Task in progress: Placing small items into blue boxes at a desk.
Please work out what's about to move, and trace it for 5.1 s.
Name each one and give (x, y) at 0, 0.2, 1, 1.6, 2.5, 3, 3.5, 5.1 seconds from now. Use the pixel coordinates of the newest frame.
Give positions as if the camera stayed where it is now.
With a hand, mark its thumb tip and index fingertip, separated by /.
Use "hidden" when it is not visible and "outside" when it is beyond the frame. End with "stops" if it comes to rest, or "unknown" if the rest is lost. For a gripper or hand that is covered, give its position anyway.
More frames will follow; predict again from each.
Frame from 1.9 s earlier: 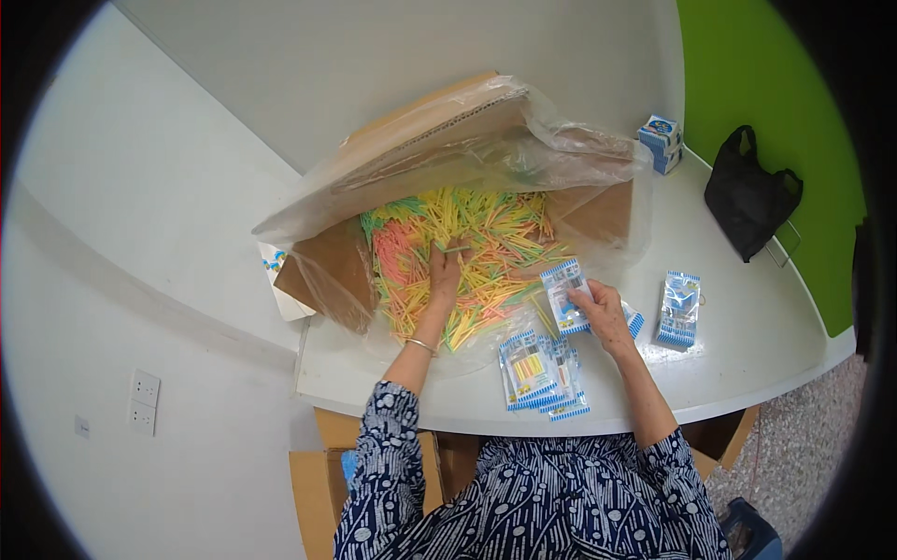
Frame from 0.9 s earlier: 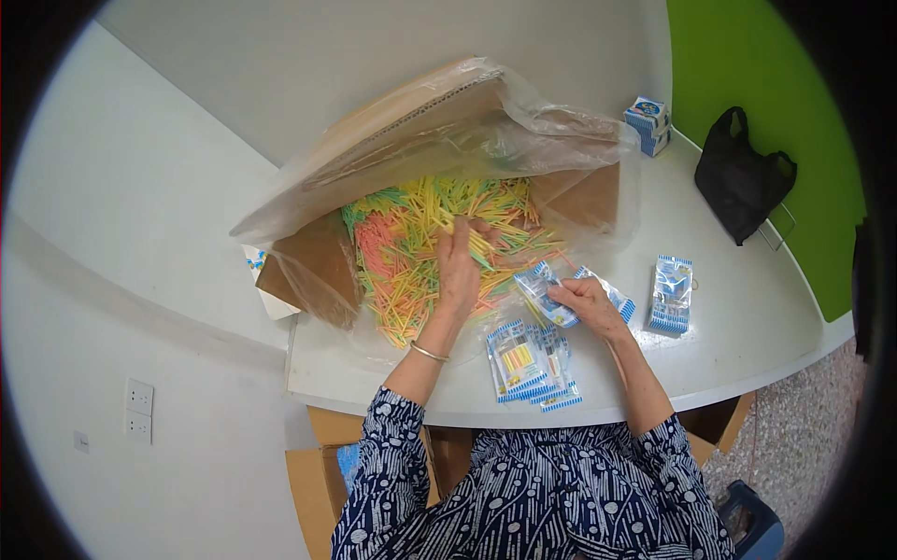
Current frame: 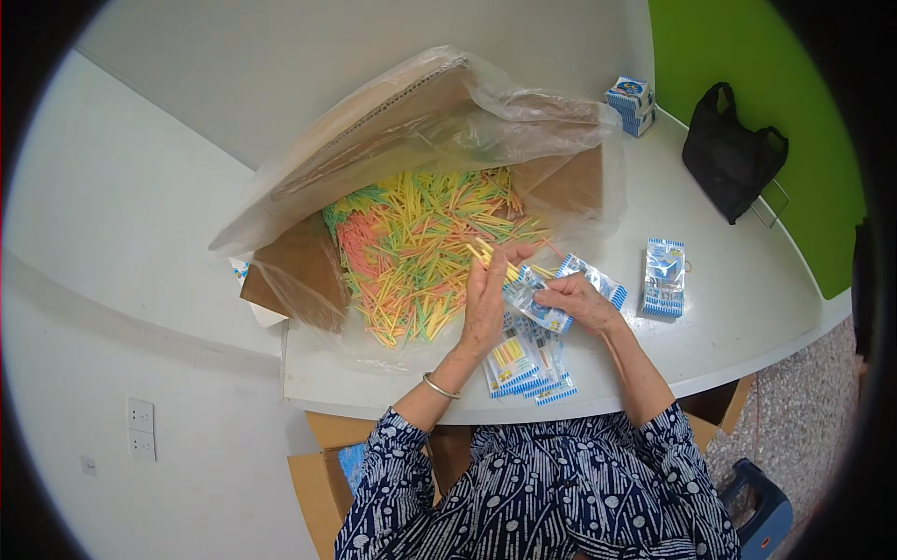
blue-and-clear plastic packet: (538, 301) (537, 305) (529, 298) (530, 317) (521, 360) stops
blue-and-clear plastic packet: (593, 281) (593, 281) (593, 281) (593, 281) (577, 289) (575, 286) (553, 280) (542, 287)
bunch of colored sticks: (493, 260) (502, 263) (534, 300) (531, 320) (522, 360) stops
left hand: (496, 251)/(516, 252) (510, 262)/(527, 260) (519, 281)/(520, 259) (528, 304)/(526, 279) (463, 282)/(448, 253) (425, 253)/(428, 236) (435, 239)/(424, 226) (422, 215)/(429, 214)
right hand: (537, 296)/(531, 304) (536, 298)/(528, 303) (532, 303)/(524, 300) (524, 329)/(537, 336) (586, 283)/(596, 271) (589, 268)/(599, 266) (559, 271)/(567, 280) (551, 279)/(551, 282)

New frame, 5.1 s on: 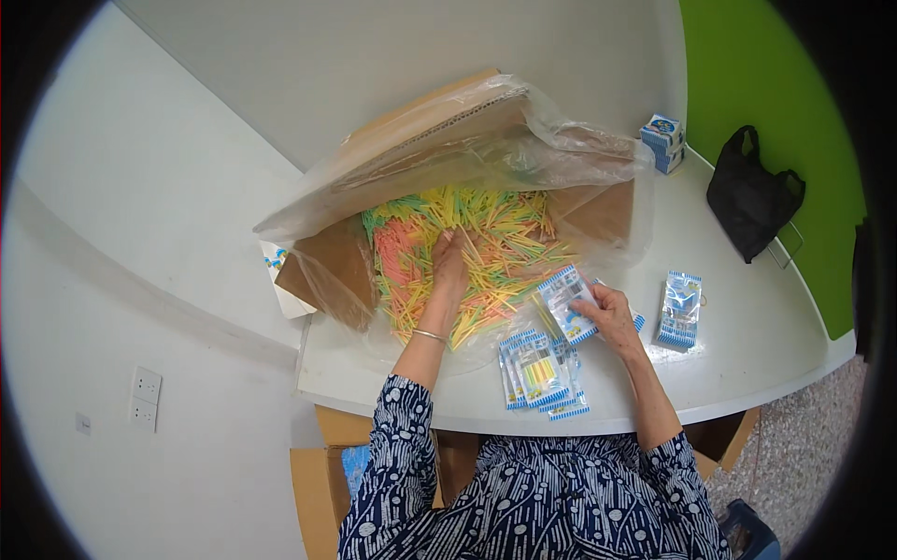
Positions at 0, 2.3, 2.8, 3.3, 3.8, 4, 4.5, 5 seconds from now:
blue-and-clear plastic packet: (568, 305) (561, 324) (560, 325) (560, 327) (555, 324) (557, 325) (557, 333) (542, 367)
bunch of colored sticks: (455, 241) (525, 274) (516, 283) (531, 292) (552, 330) (560, 332) (560, 338) (544, 371)
left hand: (457, 228)/(464, 229) (523, 248)/(541, 262) (515, 263)/(534, 270) (535, 277)/(552, 282) (552, 305)/(555, 285) (559, 313)/(560, 281) (561, 322)/(558, 282) (539, 361)/(535, 328)
right hand: (574, 301)/(574, 304) (564, 319)/(561, 331) (565, 320)/(562, 329) (563, 322)/(565, 329) (563, 316)/(557, 318) (555, 343)/(559, 341) (552, 350)/(556, 349) (584, 321)/(593, 303)

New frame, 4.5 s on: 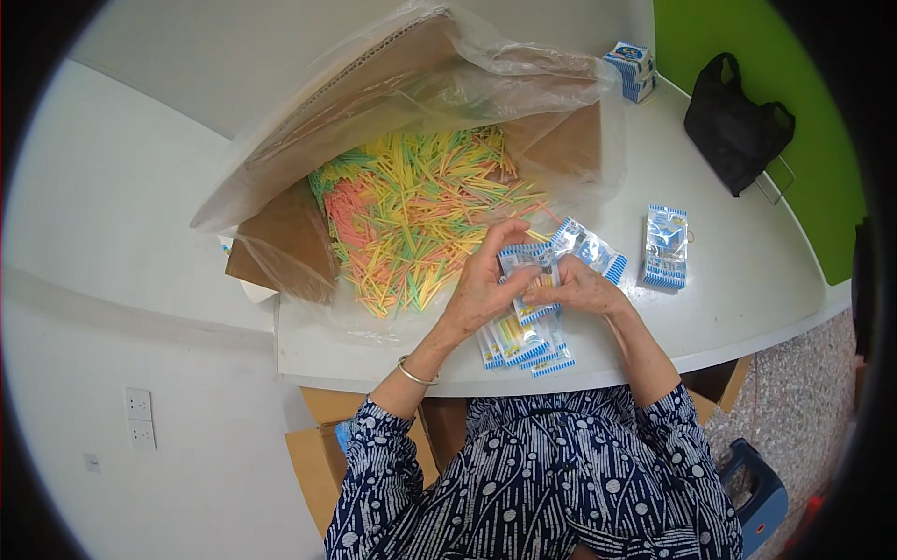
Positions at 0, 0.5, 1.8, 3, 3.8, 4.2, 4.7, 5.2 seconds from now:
blue-and-clear plastic packet: (531, 283) (516, 321) (514, 329) stops
blue-and-clear plastic packet: (590, 251) (577, 257) (573, 249) (575, 250) (511, 216) (515, 229) (516, 255) (519, 266)
bunch of colored sticks: (535, 287) (520, 325) (514, 331) stops
bunch of colored sticks: hidden hidden hidden hidden (461, 226) (443, 211) (443, 202) (464, 209)
left hand: (533, 271)/(524, 226) (514, 316)/(506, 279) (429, 292)/(409, 262) (427, 247)/(418, 236) (444, 202)/(460, 202) (448, 197)/(463, 198) (452, 192)/(475, 199) (477, 200)/(508, 209)
right hand: (527, 302)/(532, 300) (559, 267)/(568, 245) (573, 239)/(582, 222) (578, 230)/(582, 226) (513, 203)/(510, 204) (517, 220)/(512, 218) (520, 244)/(517, 255) (520, 255)/(515, 265)

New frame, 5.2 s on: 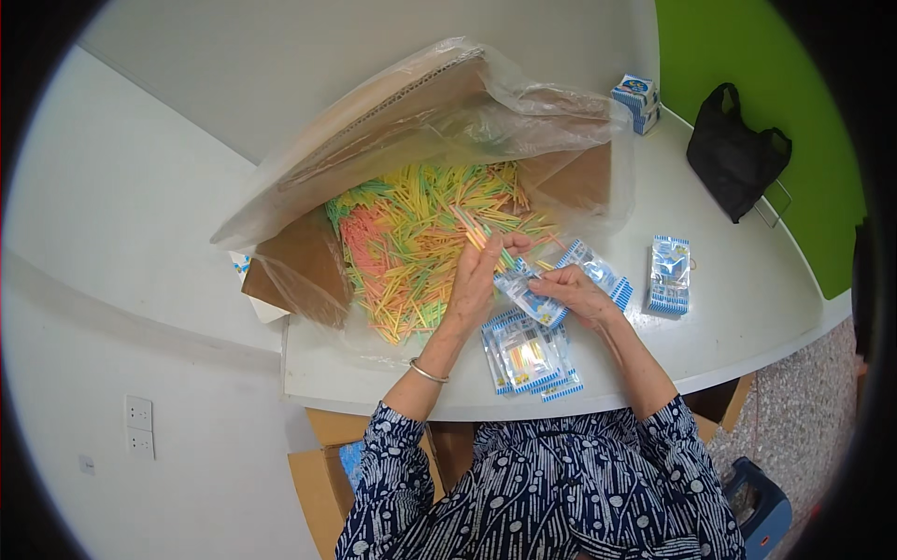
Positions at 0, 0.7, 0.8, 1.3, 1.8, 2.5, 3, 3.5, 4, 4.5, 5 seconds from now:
blue-and-clear plastic packet: (531, 294) (530, 293) (528, 287) (511, 268) (528, 284) (548, 269) (536, 291) (530, 305) (527, 352) stops
blue-and-clear plastic packet: (596, 273) (596, 273) (596, 273) (596, 273) (596, 273) (596, 273) (596, 273) (596, 273) (584, 279) (577, 275) (568, 290)
bunch of colored sticks: (482, 239) (492, 243) (495, 253) (516, 274) (529, 292) (549, 276) (537, 298) (533, 312) (526, 351) stops
left hand: (495, 231)/(523, 240) (511, 244)/(533, 245) (509, 246)/(529, 247) (504, 245)/(500, 226) (534, 261)/(530, 238) (473, 286)/(472, 281) (503, 239)/(499, 225) (524, 292)/(521, 276) (522, 314)/(514, 283) (549, 265)/(546, 248) (541, 284)/(541, 270)
right hand: (533, 284)/(527, 293) (532, 283)/(525, 291) (531, 278)/(523, 285) (523, 263)/(516, 270) (522, 291)/(522, 296) (547, 273)/(540, 277) (537, 298)/(533, 304) (537, 316)/(539, 314) (597, 271)/(604, 261) (577, 276)/(585, 263) (568, 292)/(567, 287)

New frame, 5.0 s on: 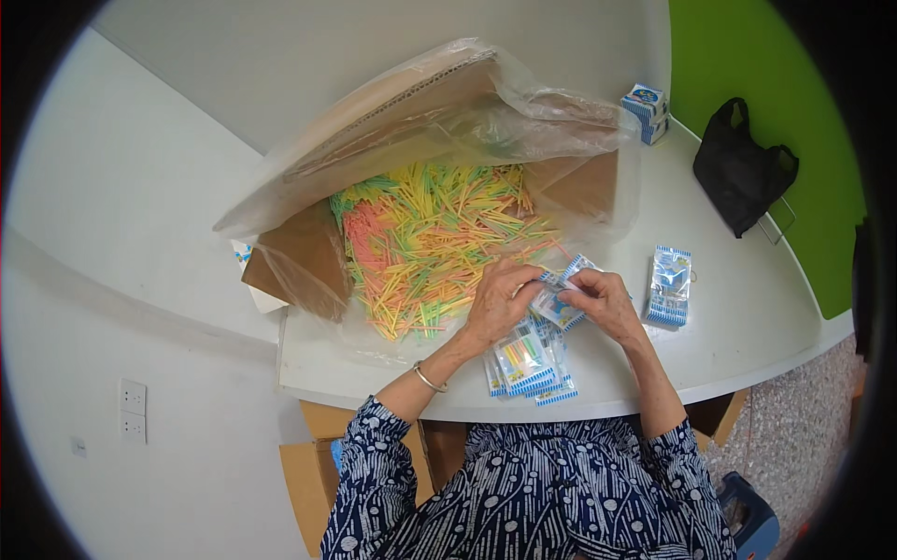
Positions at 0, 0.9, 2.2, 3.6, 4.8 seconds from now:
blue-and-clear plastic packet: (566, 295) (568, 283) (563, 273) (568, 286) (559, 294)
bunch of colored sticks: hidden hidden (483, 219) (533, 241) (561, 297)
left hand: (540, 289)/(540, 274) (485, 233)/(494, 213) (490, 207)/(506, 215) (546, 248)/(567, 256) (566, 278)/(563, 250)
right hand: (566, 298)/(566, 293) (578, 277)/(584, 286) (572, 268)/(570, 282) (567, 285)/(562, 297) (557, 307)/(556, 309)

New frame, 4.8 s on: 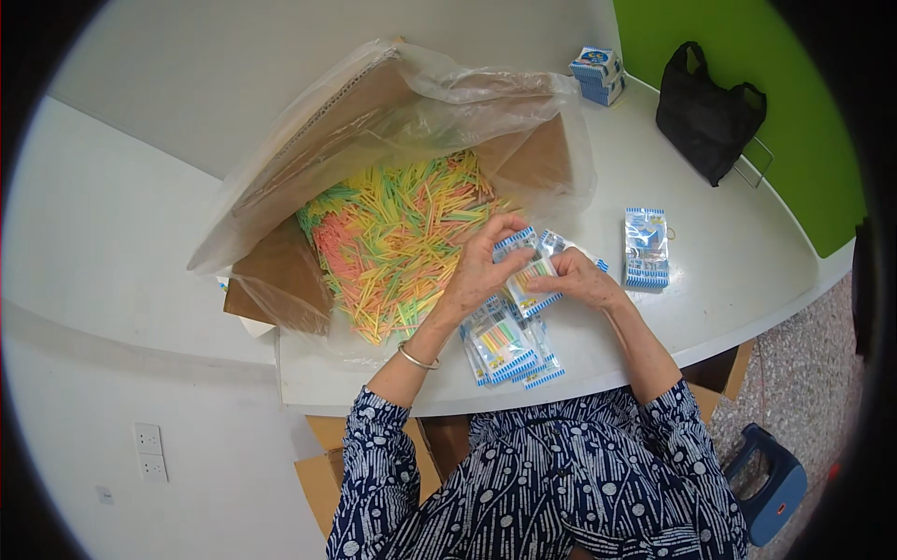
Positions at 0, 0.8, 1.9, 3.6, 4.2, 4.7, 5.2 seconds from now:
blue-and-clear plastic packet: (528, 273) (492, 345) stops
blue-and-clear plastic packet: (572, 255) (558, 262) (540, 275) (511, 210) (492, 222) (504, 268) (513, 275)
bunch of colored sticks: (533, 276) (494, 343) stops
bunch of colored sticks: hidden hidden hidden (459, 217) (441, 224) (449, 216) (468, 231)
left hand: (533, 256)/(526, 228) (515, 269)/(499, 239) (522, 259)/(522, 254) (463, 204)/(474, 204) (440, 206)/(460, 208) (452, 205)/(479, 212) (471, 223)/(492, 242)
right hand: (530, 287)/(532, 289) (571, 249)/(576, 237) (540, 270)/(544, 273) (507, 211)/(493, 213) (502, 216)/(494, 219) (512, 263)/(508, 271) (518, 272)/(511, 278)

